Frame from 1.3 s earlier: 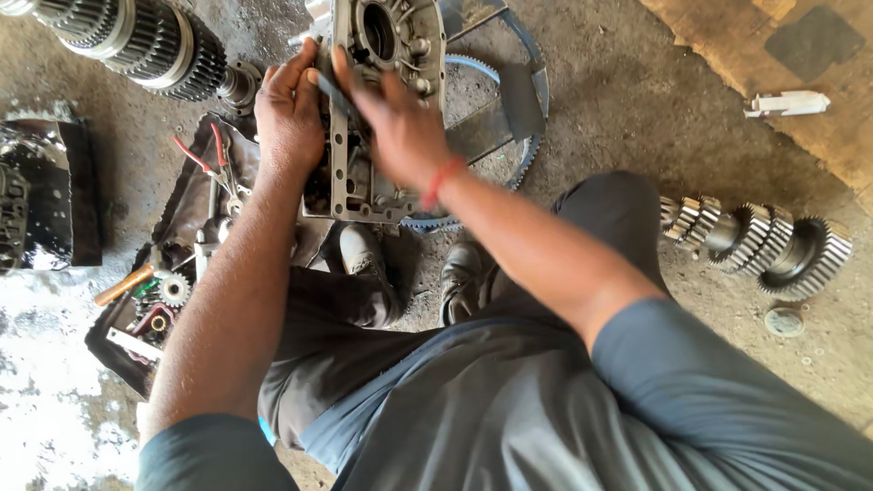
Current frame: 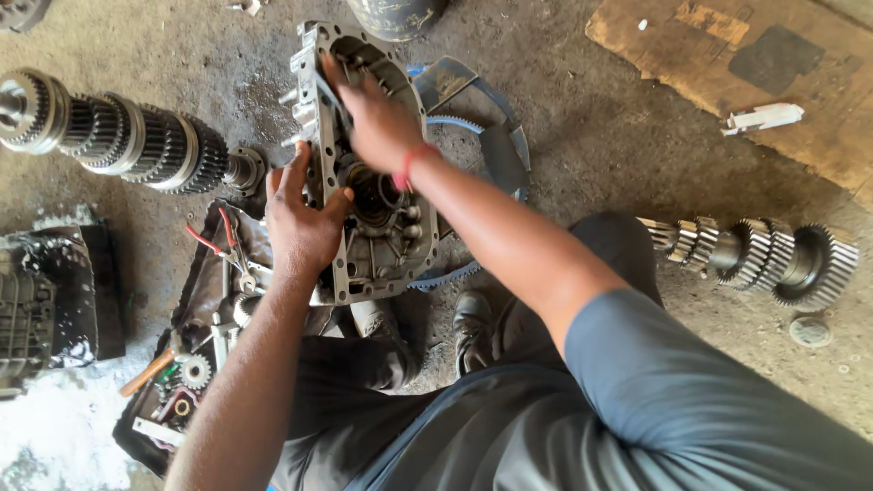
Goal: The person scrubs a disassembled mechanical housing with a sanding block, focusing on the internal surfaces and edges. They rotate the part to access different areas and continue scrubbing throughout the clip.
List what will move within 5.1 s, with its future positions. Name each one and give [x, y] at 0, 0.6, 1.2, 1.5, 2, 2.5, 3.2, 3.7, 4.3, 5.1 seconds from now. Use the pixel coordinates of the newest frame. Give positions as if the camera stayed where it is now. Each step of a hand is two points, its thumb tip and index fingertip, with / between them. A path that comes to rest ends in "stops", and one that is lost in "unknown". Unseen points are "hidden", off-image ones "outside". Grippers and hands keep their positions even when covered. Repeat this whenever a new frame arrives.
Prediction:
gray metal gearbox housing: [368, 166] [369, 173] [366, 169] [364, 168] [366, 169] [367, 164] [369, 176] [370, 179] stops
dark gray sanding block: [330, 93] [319, 55] [365, 46] [327, 36] [371, 53] [413, 86] [436, 240] [437, 269] [431, 264] [434, 248]
left hand: [346, 197]/[300, 143] [355, 203]/[300, 146] [357, 204]/[301, 150] [355, 206]/[300, 150] [358, 204]/[299, 145] [356, 201]/[299, 144] [353, 197]/[298, 145] [346, 198]/[300, 147] [349, 193]/[302, 169] [347, 199]/[307, 157]
right hand: [368, 124]/[332, 69] [361, 95]/[326, 25] [388, 85]/[369, 20] [375, 75]/[345, 10] [379, 92]/[367, 21] [418, 114]/[408, 56] [444, 261]/[435, 207] [447, 287]/[445, 235] [434, 300]/[447, 247] [448, 272]/[443, 219]

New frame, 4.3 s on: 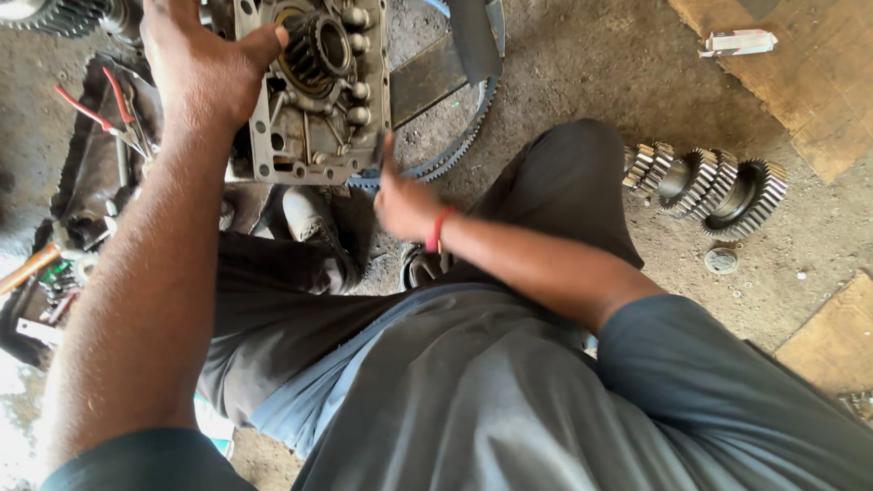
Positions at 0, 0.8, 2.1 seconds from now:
gray metal gearbox housing: [307, 35] [310, 28] [262, 23]
dark gray sanding block: [381, 157] [385, 141] [383, 83]
left hand: [278, 38]/outside [275, 41]/outside [205, 47]/outside
right hand: [381, 199]/[400, 138] [399, 171]/[397, 107] [403, 119]/[392, 40]

